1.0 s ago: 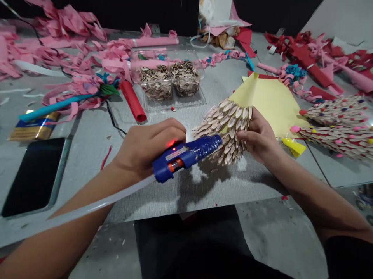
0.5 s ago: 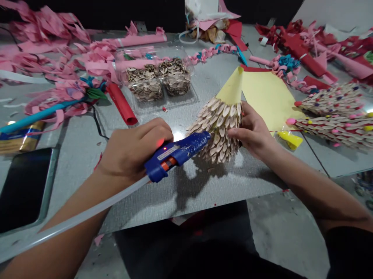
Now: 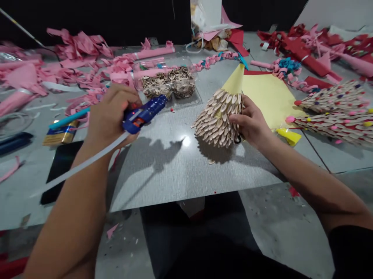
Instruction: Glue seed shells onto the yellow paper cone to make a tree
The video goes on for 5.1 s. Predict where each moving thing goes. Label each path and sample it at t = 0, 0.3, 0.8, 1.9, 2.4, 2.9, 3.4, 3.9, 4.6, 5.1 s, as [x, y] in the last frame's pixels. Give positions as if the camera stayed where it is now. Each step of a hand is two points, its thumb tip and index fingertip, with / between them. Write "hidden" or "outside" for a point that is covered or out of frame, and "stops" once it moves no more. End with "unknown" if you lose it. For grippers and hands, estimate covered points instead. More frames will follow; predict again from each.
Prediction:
blue hot glue gun: [144, 114] [151, 140] stops
yellow paper cone covered in seed shells: [221, 112] [225, 109] [226, 108] [216, 126] [216, 128] [214, 130] [214, 129] [210, 134] [207, 138] [208, 137]
seed shell: [211, 163] [211, 163] hidden [189, 165] [197, 152] [205, 148] [208, 146] hidden hidden hidden
left hand: [142, 119]/[143, 109] [136, 138]/[148, 133] [216, 180]/[216, 165] [183, 173]/[187, 180] [196, 155]/[202, 156] [201, 155]/[208, 150] [204, 155]/[208, 147] [185, 156]/[184, 151] [170, 193]/[171, 186] [122, 187]/[114, 172]
right hand: [226, 118]/[229, 100] [228, 116]/[231, 95] [230, 117]/[229, 95] [214, 147]/[220, 106] [218, 150]/[218, 109] [219, 158]/[216, 111] [217, 156]/[216, 111] [210, 159]/[213, 109] [211, 168]/[210, 107] [209, 165]/[208, 110]

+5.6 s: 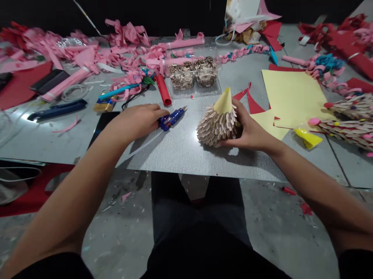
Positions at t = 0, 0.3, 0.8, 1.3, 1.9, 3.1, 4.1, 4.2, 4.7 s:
blue hot glue gun: [171, 119] [168, 118] [169, 118] [187, 135] [187, 131] [178, 129] [179, 132] [179, 131] [182, 137]
left hand: [160, 122]/[168, 118] [160, 121]/[165, 115] [173, 116]/[174, 116] [187, 125]/[186, 126] [183, 117]/[182, 124] [177, 116]/[178, 123] [179, 120]/[181, 126] [178, 119]/[180, 124] [182, 126]/[184, 127]
right hand: [219, 147]/[223, 95] [216, 150]/[226, 96] [217, 144]/[222, 102] [209, 143]/[222, 106] [211, 143]/[223, 106] [225, 147]/[222, 104] [231, 146]/[224, 97] [231, 146]/[224, 97] [229, 150]/[227, 96]

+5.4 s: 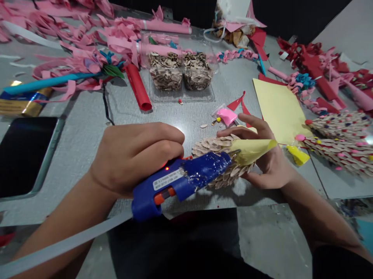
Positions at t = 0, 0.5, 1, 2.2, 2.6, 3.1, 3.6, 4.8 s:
blue hot glue gun: [182, 179] [180, 179] [160, 132] [159, 153] stops
yellow paper cone covered in seed shells: [234, 157] [231, 157] [229, 150] [232, 151] [232, 152] [231, 153] [236, 149] [229, 153]
seed shell: hidden hidden hidden hidden [174, 50] [219, 139] [242, 161] hidden
left hand: [179, 157]/[182, 159] [175, 156]/[179, 160] [151, 139]/[158, 128] [179, 69]/[177, 66] [178, 53]/[175, 54] [207, 139]/[217, 145] [230, 170]/[248, 173] [161, 59]/[168, 62]
right hand: [236, 178]/[237, 118] [235, 179]/[235, 119] [229, 165]/[242, 111] [225, 167]/[235, 113] [225, 167]/[233, 115] [224, 170]/[233, 116] [225, 172]/[234, 121] [232, 171]/[229, 120]

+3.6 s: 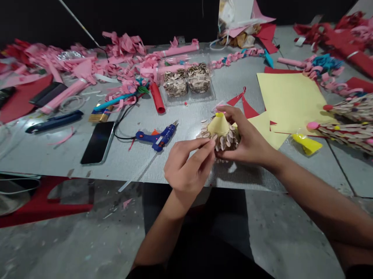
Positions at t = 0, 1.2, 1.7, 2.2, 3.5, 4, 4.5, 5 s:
seed shell: hidden hidden hidden [174, 62] [206, 144] [211, 136] stops
left hand: [208, 147]/[216, 146] [167, 76]/[172, 77] [177, 79]/[174, 77] [179, 64]/[173, 62] [202, 151]/[209, 151] [205, 145]/[212, 152] [207, 147]/[214, 152] [207, 143]/[214, 147]
right hand: [214, 154]/[214, 111] [220, 154]/[210, 111] [214, 154]/[211, 110] [212, 156]/[212, 111] [213, 157]/[211, 114] [213, 156]/[210, 117] stops

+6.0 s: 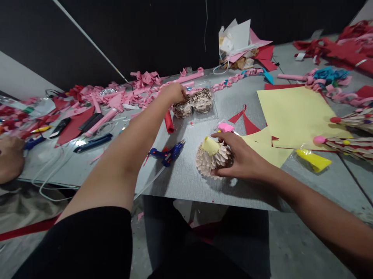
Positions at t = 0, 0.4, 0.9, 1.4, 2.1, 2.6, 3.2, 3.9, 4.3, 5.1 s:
seed shell: hidden [183, 95] [178, 102] [205, 164] [203, 161] hidden hidden hidden hidden hidden
seed shell: hidden hidden hidden hidden hidden hidden hidden [183, 139] [195, 165] [205, 159]
right hand: [213, 171]/[209, 138] [213, 171]/[209, 138] [209, 174]/[209, 141] [213, 177]/[204, 150] [213, 176]/[206, 156] [208, 177]/[209, 149] [214, 173]/[207, 139] [209, 173]/[210, 144] stops

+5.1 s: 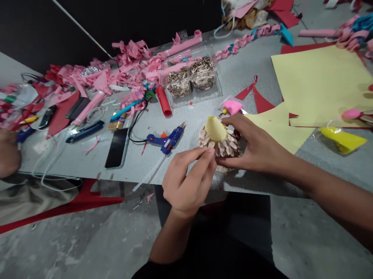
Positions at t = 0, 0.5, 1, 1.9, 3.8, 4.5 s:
blue hot glue gun: [170, 140] [170, 140] [170, 140] [170, 140] [166, 153] [187, 162]
yellow paper cone covered in seed shells: [218, 139] [218, 139] [218, 138] [218, 138] [217, 131] [218, 129]
left hand: [207, 152]/[218, 151] [211, 153]/[218, 148] [211, 149]/[217, 145] [202, 216]/[204, 221] [171, 141]/[175, 138] [180, 143]/[183, 147]
right hand: [217, 158]/[214, 128] [218, 156]/[213, 129] [218, 157]/[214, 129] [229, 166]/[219, 100] [213, 150]/[227, 101] [213, 149]/[226, 109]

